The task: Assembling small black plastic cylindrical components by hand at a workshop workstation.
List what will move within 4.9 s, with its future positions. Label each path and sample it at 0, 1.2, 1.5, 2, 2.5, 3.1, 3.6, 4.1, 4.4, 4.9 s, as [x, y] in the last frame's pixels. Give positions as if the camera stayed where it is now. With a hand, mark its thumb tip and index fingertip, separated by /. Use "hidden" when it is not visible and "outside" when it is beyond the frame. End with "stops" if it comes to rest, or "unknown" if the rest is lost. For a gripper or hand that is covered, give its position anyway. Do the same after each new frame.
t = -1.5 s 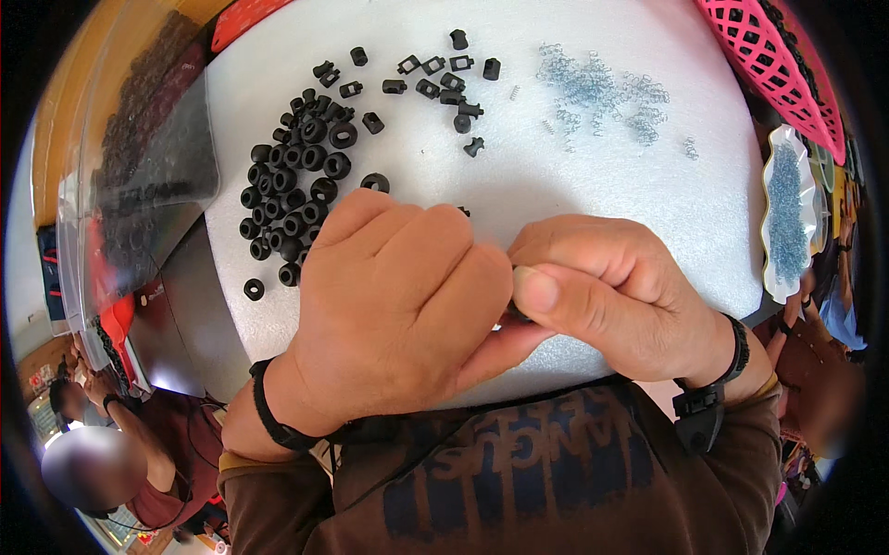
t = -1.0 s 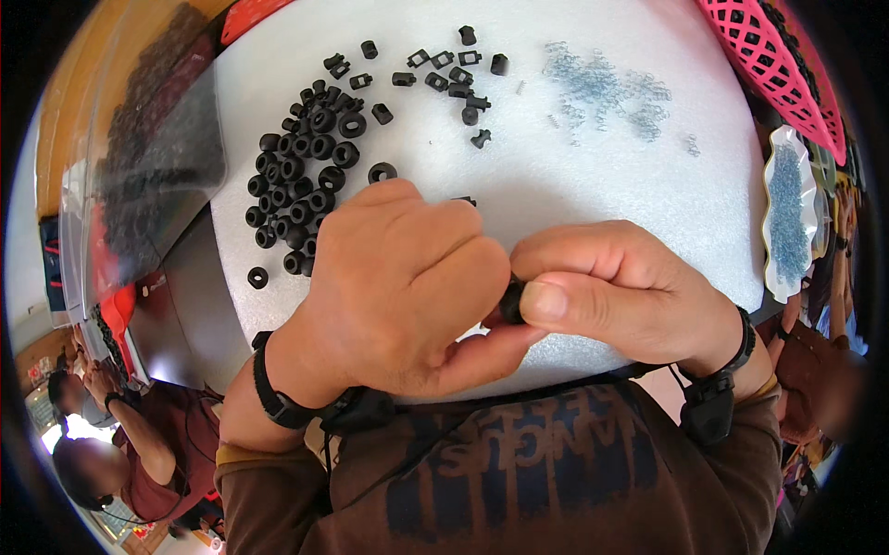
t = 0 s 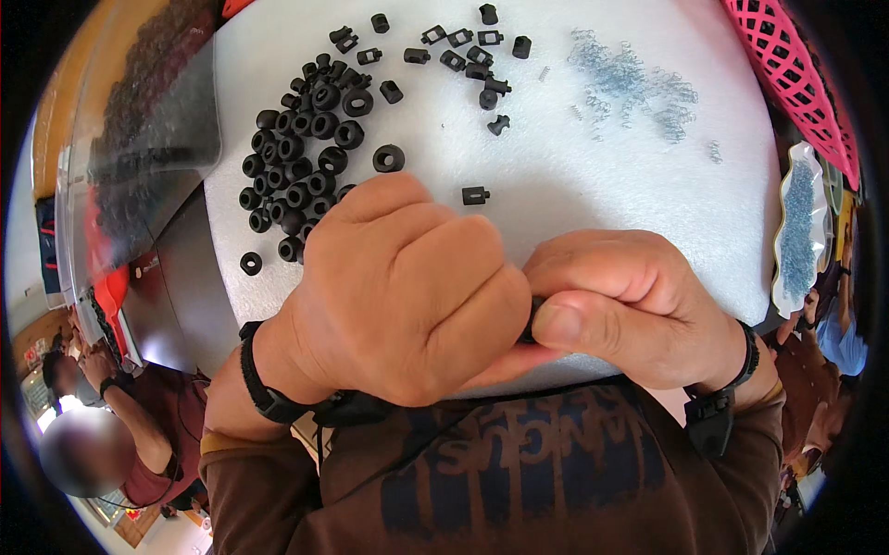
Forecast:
black round plastic housing: [532, 319] [532, 280] [534, 288] [527, 300] [497, 284] hidden hidden hidden hidden hidden
left hand: [549, 335]/[463, 287] [538, 304]/[506, 214] [533, 306]/[506, 233] [527, 311]/[504, 243] [513, 300]/[525, 227] [378, 236]/[402, 206] [347, 294]/[341, 276] [311, 305]/[304, 309] [290, 297]/[287, 304] [305, 289]/[299, 301]
right hand: [559, 319]/[531, 343] [576, 256]/[508, 314] [583, 264]/[512, 322] [569, 275]/[520, 328] [561, 275]/[500, 319] unknown

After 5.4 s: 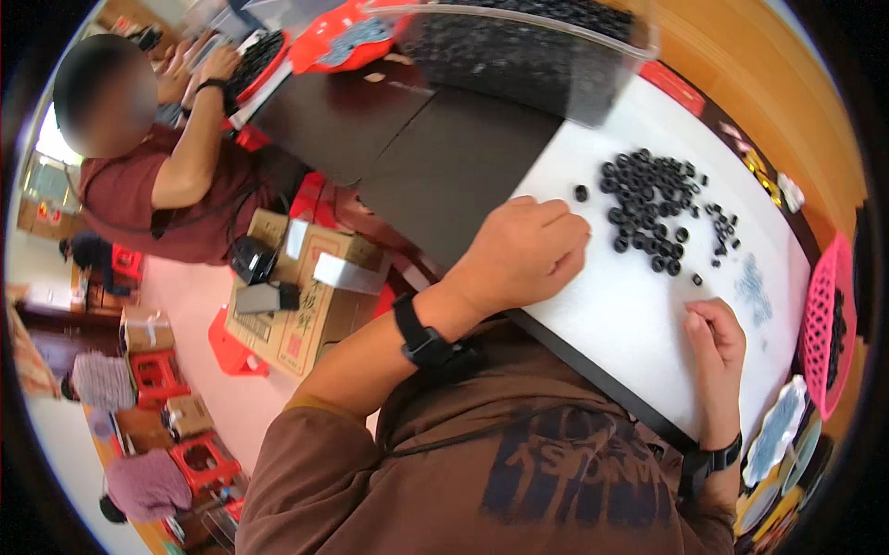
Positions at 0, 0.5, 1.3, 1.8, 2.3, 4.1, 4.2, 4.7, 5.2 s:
black round plastic housing: [581, 193] [581, 193] [649, 273] [668, 317] [654, 341] hidden hidden [662, 410] hidden
left hand: [574, 240]/[581, 238] [571, 243]/[583, 238] [629, 285]/[666, 246] [623, 329]/[680, 288] [580, 314]/[620, 297] unknown
right hand: [694, 318]/[692, 313] [689, 320]/[687, 314] [697, 316]/[691, 311] [659, 351]/[679, 301] [648, 353]/[658, 327] [631, 434]/[602, 445] [633, 440]/[605, 449] [657, 427]/[656, 417] [646, 382]/[641, 374]

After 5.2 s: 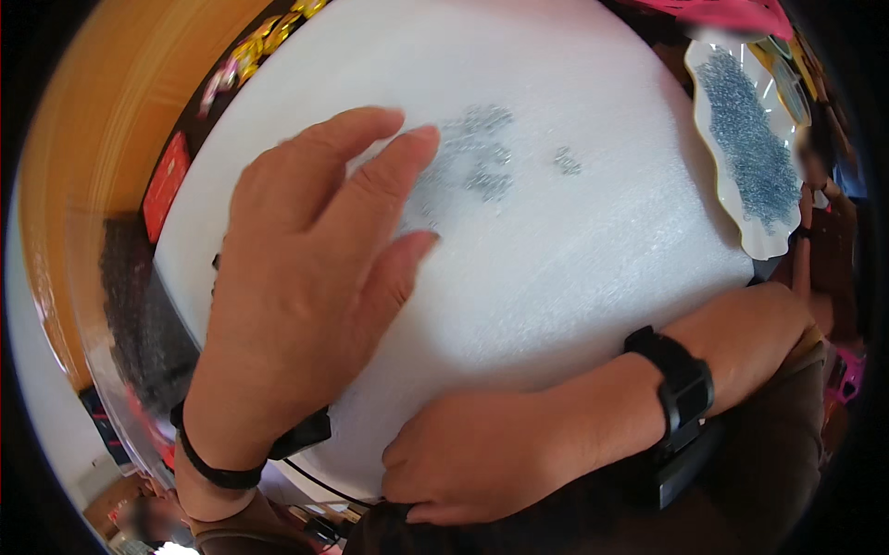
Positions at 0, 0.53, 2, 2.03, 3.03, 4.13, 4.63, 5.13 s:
black round plastic housing: hidden hidden [387, 502] [384, 498] [304, 468] [337, 496] [287, 388] [288, 357]
small black plastic plunger: [310, 284] [310, 284] [310, 284] [310, 284] [310, 284] [310, 284] [271, 309] [244, 381]
small metal coil spring: hidden hidden hidden hidden [291, 477] hidden [283, 388] [284, 358]
left hand: [397, 236]/[412, 139] [449, 383]/[435, 246] [411, 109]/[433, 90] [396, 119]/[417, 97] [277, 465]/[263, 475] [287, 371]/[265, 357] [280, 321]/[272, 298] [240, 391]/[243, 350]
right hand: [422, 511]/[425, 488] [414, 504]/[419, 487] [405, 510]/[401, 484] [399, 504]/[398, 478] [323, 491]/[305, 474] [364, 511]/[312, 486] [308, 450]/[280, 382] [302, 387]/[280, 354]

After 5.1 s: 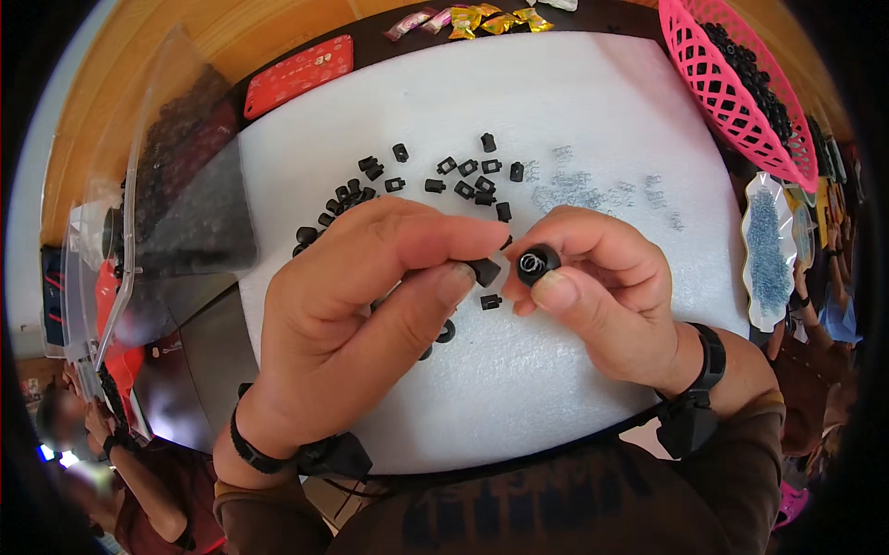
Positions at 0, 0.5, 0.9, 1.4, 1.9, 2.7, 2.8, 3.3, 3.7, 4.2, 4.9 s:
black round plastic housing: [536, 264] [522, 281] [521, 280] [519, 285] [518, 294] [515, 313] [514, 313] [519, 306] [500, 314] stops
small black plastic plunger: [482, 271] [488, 282] [464, 271] [487, 273] [499, 294] [500, 314] [500, 314] hidden hidden hidden hidden
small metal coil spring: [529, 264] [515, 281] [516, 280] [511, 285] hidden hidden hidden hidden hidden hidden hidden
left hand: [446, 284]/[477, 243] [455, 299]/[480, 264] [447, 298]/[473, 240] [474, 303]/[478, 252] [467, 307]/[487, 258] [447, 337]/[499, 279] [447, 339]/[499, 280] [468, 319]/[502, 272] [453, 324]/[496, 267] [470, 329]/[509, 269] [479, 338]/[465, 304]
right hand: [540, 293]/[516, 261] [524, 305]/[505, 277] [535, 302]/[502, 277] [530, 305]/[502, 288] [515, 321]/[510, 299] [517, 344]/[514, 318] [519, 347]/[512, 318] [524, 333]/[501, 313] [529, 325]/[478, 315] [527, 321]/[482, 319] [514, 339]/[488, 341]

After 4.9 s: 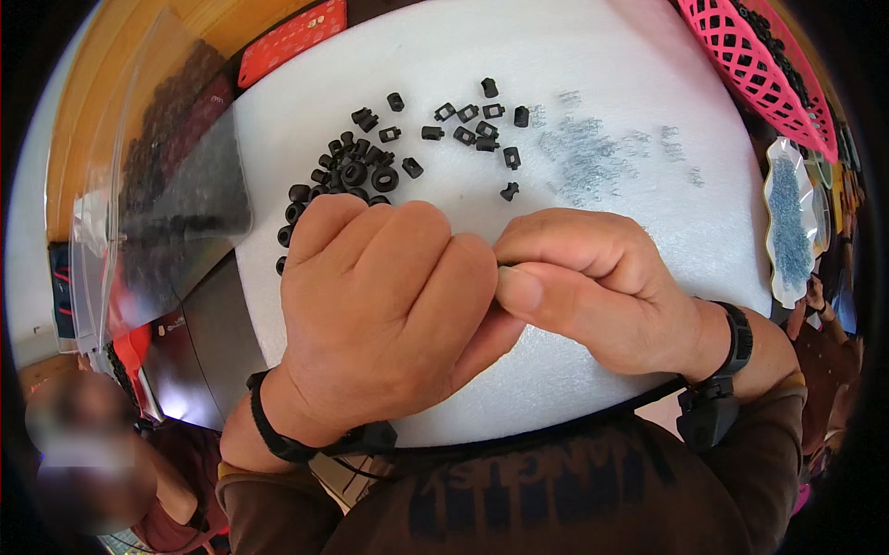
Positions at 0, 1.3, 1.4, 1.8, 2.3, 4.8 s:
black round plastic housing: [501, 271] [499, 309] [498, 318] [504, 308] [502, 325] hidden
left hand: [479, 296]/[460, 254] [508, 328]/[446, 288] [509, 332]/[439, 297] [518, 329]/[443, 294] [521, 333]/[442, 312] unknown
right hand: [515, 293]/[488, 298] [526, 290]/[482, 337] [533, 304]/[488, 360] [531, 285]/[487, 338] [530, 299]/[502, 366] [629, 83]/[597, 136]

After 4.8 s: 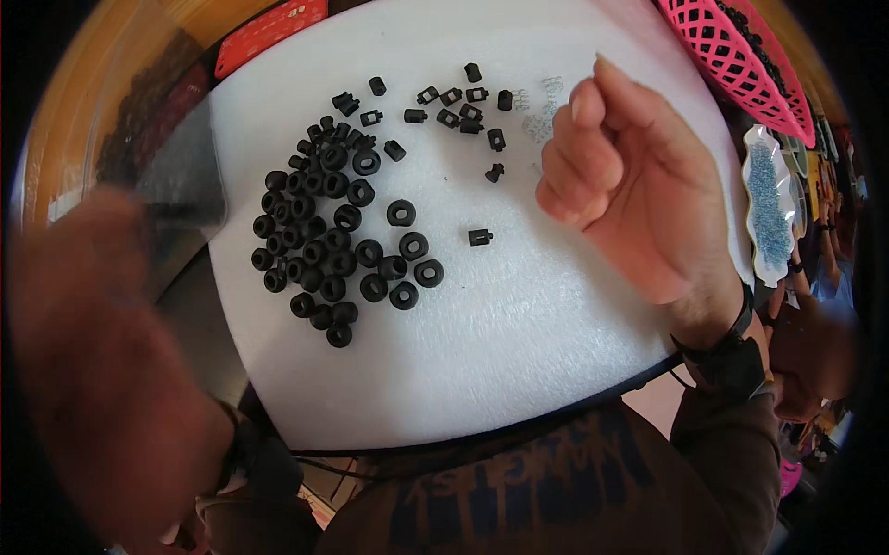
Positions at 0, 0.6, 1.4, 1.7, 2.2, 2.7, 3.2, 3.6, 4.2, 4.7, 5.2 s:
black round plastic housing: [400, 214] [429, 193] [504, 371] [524, 467] [535, 460] [545, 200] [548, 197] [550, 194] [554, 190] [544, 202] [555, 176]
tangled clump of metal springs: hidden hidden [660, 213] [660, 213] [593, 204] [463, 197] [483, 200] [491, 207] [489, 207] [480, 201] [501, 184]
right hand: [622, 69]/[596, 111] [574, 131]/[529, 166] [561, 389]/[500, 390] [568, 509]/[530, 500] [551, 468]/[530, 462] [581, 190]/[530, 222] [526, 198]/[481, 203] [519, 193]/[495, 220] [516, 209]/[500, 212] [504, 224]/[493, 205] [523, 189]/[514, 184]

